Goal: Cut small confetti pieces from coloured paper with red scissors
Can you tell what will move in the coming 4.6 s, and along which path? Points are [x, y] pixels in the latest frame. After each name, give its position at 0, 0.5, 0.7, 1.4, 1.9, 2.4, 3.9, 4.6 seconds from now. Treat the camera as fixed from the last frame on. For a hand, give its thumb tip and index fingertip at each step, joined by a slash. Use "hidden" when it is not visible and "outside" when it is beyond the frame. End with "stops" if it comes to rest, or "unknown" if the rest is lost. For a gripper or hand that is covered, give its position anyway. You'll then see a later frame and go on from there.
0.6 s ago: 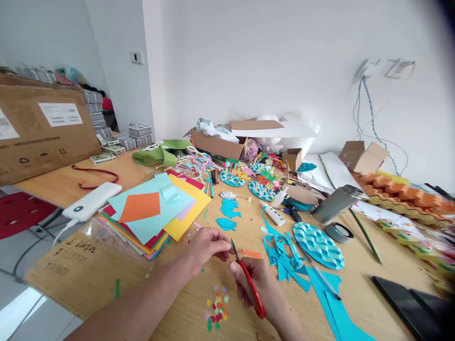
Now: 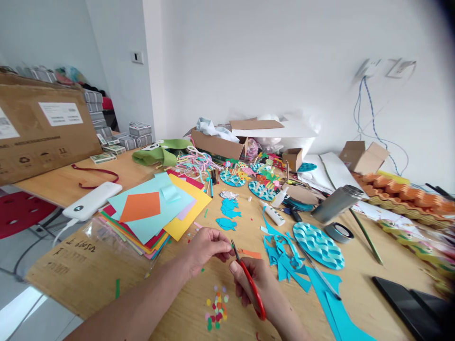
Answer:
red-handled scissors: [248, 278] [249, 279] [249, 279] [249, 279] [249, 279] [249, 279] [258, 272] [257, 271]
small green paper piece: [232, 245] [232, 247] [232, 247] [232, 248] [232, 248] [232, 248] [218, 296] hidden
left hand: [231, 248]/[231, 250] [231, 251]/[231, 251] [231, 248]/[232, 250] [232, 251]/[232, 252] [232, 251]/[232, 253] [233, 250]/[232, 252] [213, 293]/[221, 300] [193, 261]/[193, 265]
right hand: [225, 266]/[238, 282] [225, 268]/[239, 284] [225, 268]/[240, 284] [226, 267]/[239, 284] [226, 267]/[238, 286] [225, 267]/[239, 285] [236, 255]/[245, 276] [238, 252]/[246, 277]

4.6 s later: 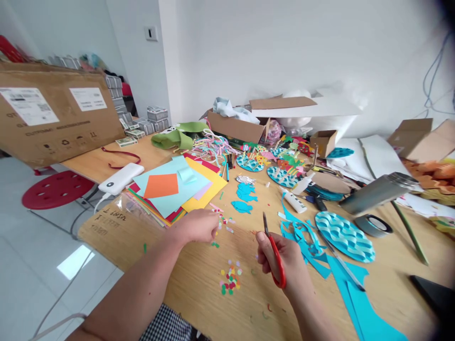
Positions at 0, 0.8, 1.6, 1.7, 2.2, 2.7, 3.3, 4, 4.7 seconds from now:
red-handled scissors: [274, 251] [274, 251] [272, 251] [271, 249] [271, 247] [272, 247] [262, 255] stops
small green paper piece: [215, 245] [218, 244] [240, 230] [243, 231] [250, 237] [250, 239] [250, 225] stops
left hand: [209, 236]/[209, 240] [212, 235]/[213, 238] [239, 229]/[236, 231] [242, 229]/[238, 232] [249, 235]/[246, 238] [245, 238]/[246, 241] [248, 222]/[246, 223] [250, 226]/[248, 227] [250, 227]/[248, 228]
right hand: [254, 231]/[261, 256] [251, 235]/[261, 255] [248, 237]/[255, 239] [248, 237]/[254, 238] [252, 239]/[257, 241] [251, 236]/[257, 241] [242, 239]/[247, 256] stops

